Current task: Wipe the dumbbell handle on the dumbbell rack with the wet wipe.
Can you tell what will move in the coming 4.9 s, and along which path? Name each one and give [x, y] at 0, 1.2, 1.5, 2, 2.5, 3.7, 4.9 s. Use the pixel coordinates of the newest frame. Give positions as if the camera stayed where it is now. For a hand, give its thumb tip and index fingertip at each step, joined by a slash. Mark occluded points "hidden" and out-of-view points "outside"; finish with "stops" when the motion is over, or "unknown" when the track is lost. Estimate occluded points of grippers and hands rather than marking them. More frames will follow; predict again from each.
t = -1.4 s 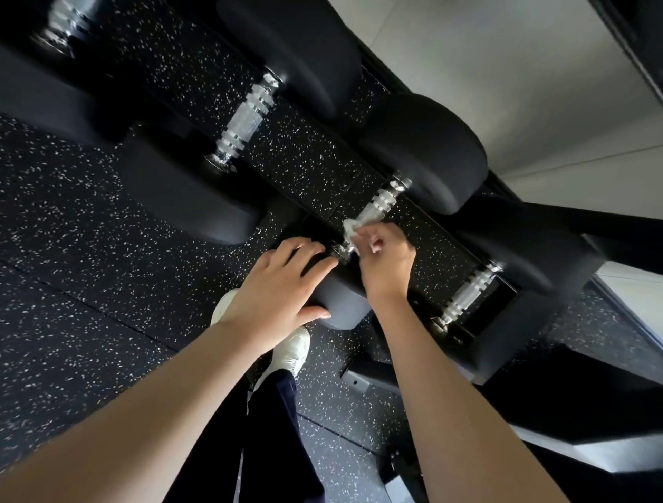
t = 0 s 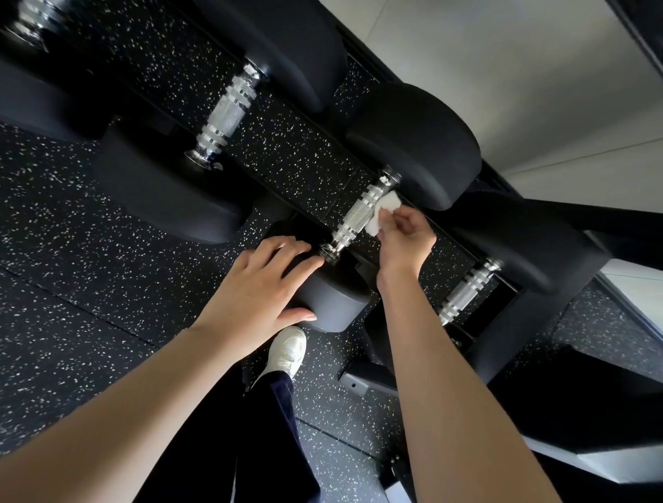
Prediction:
white wet wipe: [384, 208] [388, 200] [388, 199] [370, 218] [349, 247] [324, 235] [371, 176]
right hand: [381, 214]/[389, 210] [387, 202]/[378, 192] [382, 199]/[387, 203] [367, 222]/[379, 227] [346, 257]/[361, 254] [317, 235]/[321, 233] [370, 174]/[377, 173]

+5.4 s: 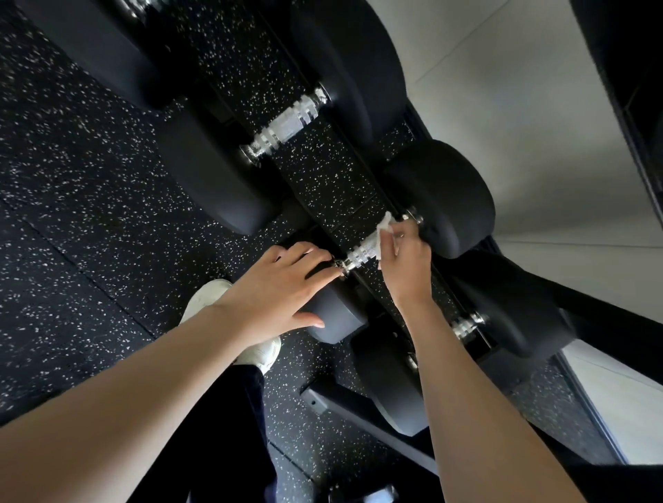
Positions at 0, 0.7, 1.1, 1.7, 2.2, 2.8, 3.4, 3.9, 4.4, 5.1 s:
white wet wipe: [384, 226] [317, 157] [311, 91] [318, 100] [318, 97] [256, 143] [267, 159] [297, 138] [326, 119] [316, 124]
left hand: [316, 324]/[330, 268] [224, 218]/[229, 160] [200, 209]/[222, 152] [203, 205]/[222, 146] [203, 204]/[222, 147] [205, 202]/[223, 147] stops
right hand: [384, 230]/[391, 233] [316, 158]/[323, 158] [307, 95]/[315, 98] [312, 110]/[321, 102] [320, 107]/[325, 100] [253, 154]/[257, 150] [258, 172]/[264, 161] [294, 144]/[302, 137] [320, 126]/[328, 118] [301, 131]/[311, 113]

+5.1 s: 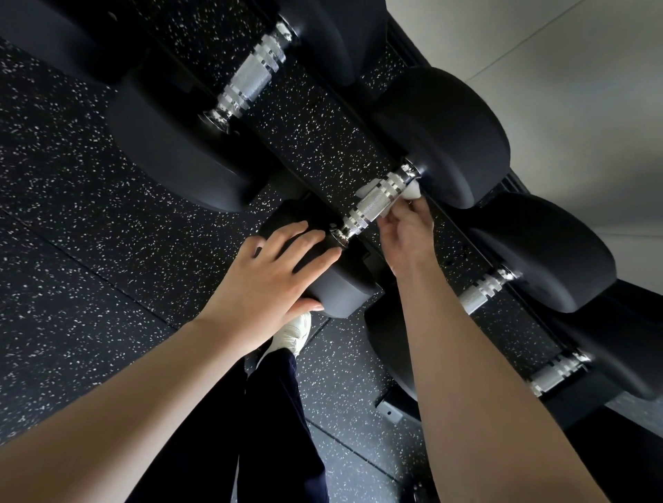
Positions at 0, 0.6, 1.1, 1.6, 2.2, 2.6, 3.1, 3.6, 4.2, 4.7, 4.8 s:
white wet wipe: [400, 192] [381, 221] [368, 235] [343, 216] [332, 216] [348, 197] [376, 170] [370, 189] [354, 200] [274, 84] [266, 64]
left hand: [316, 302]/[325, 246] [316, 303]/[326, 246] [315, 305]/[326, 248] [309, 306]/[326, 245] [311, 301]/[326, 243] [312, 301]/[325, 243] [311, 301]/[324, 245] [311, 304]/[326, 246] [258, 257]/[250, 199] [185, 193]/[180, 131] [180, 192]/[181, 129]
right hand: [384, 200]/[394, 182] [366, 228]/[372, 211] [355, 245]/[364, 230] [341, 229]/[342, 211] [328, 216]/[332, 215] [349, 198]/[358, 209] [375, 168]/[389, 173] [369, 191]/[373, 180] [362, 203]/[352, 185] [282, 98]/[278, 87] [276, 75]/[273, 62]

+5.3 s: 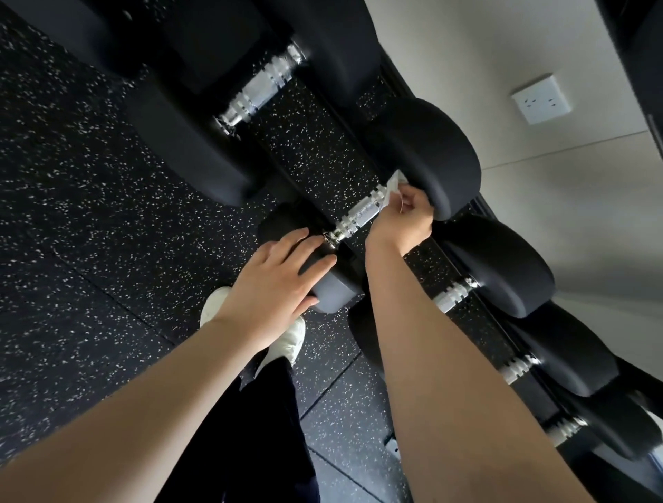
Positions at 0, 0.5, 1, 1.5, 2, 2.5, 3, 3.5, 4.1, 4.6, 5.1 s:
white wet wipe: [395, 185] [345, 221] [343, 245] [362, 227] [398, 196] [390, 208] [359, 233] [353, 243] [331, 222] [328, 221] [340, 209]
right hand: [397, 198]/[398, 187] [351, 231]/[350, 223] [350, 253]/[344, 247] [366, 231]/[368, 225] [401, 205]/[404, 198] [375, 214]/[386, 201] [347, 241]/[351, 226] [346, 250]/[352, 243] [327, 226]/[324, 216] [324, 218]/[330, 219] [342, 210]/[343, 215]

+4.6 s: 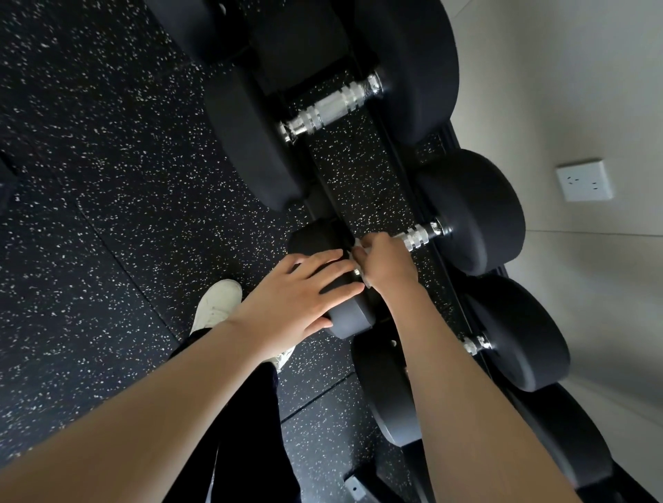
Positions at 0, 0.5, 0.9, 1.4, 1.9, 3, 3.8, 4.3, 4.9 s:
white wet wipe: [358, 247] [374, 238] [416, 215] [416, 224] [416, 222] [364, 86] [292, 120] [308, 132] [372, 104]
left hand: [325, 323]/[354, 278] [323, 321]/[353, 279] [323, 322]/[354, 280] [323, 325]/[353, 281] [321, 296]/[333, 244] [237, 167]/[257, 111] [238, 158]/[258, 106] [240, 158]/[259, 108] [242, 155]/[260, 107]
right hand: [356, 243]/[359, 245] [376, 240]/[374, 245] [417, 215]/[419, 217] [417, 234]/[422, 220] [420, 231]/[418, 236] [369, 94]/[374, 86] [293, 129]/[295, 122] [308, 142]/[310, 130] [365, 114]/[376, 105]

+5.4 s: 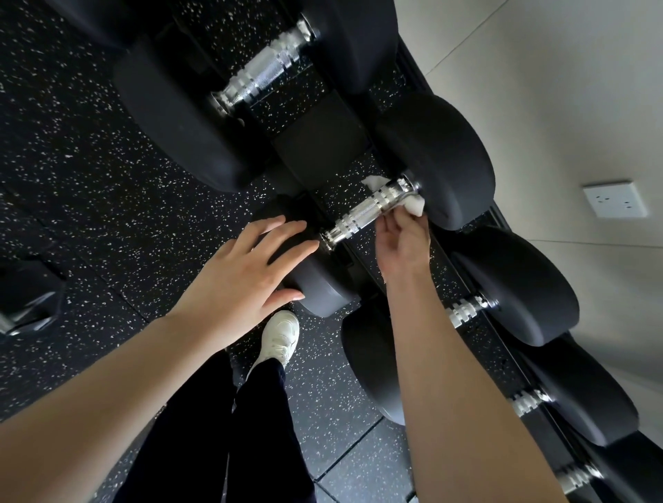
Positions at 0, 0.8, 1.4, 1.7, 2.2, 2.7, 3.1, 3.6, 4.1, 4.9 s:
white wet wipe: [406, 202] [374, 214] [354, 243] [334, 229] [320, 215] [342, 201] [383, 174] [389, 195] [351, 163] [298, 28]
left hand: [299, 293]/[307, 241] [299, 292]/[308, 240] [298, 294]/[307, 240] [297, 294]/[307, 240] [298, 296]/[308, 240] [300, 294]/[309, 238] [300, 294]/[311, 239] [300, 295]/[310, 240] [238, 213]/[232, 149] [176, 146]/[174, 78]
right hand: [390, 207]/[403, 194] [367, 220]/[370, 212] [350, 245]/[358, 244] [337, 228]/[335, 226] [317, 217]/[321, 219] [340, 201]/[343, 210] [385, 170]/[387, 176] [395, 197]/[400, 203] [359, 168]/[357, 168] [305, 37]/[302, 28]

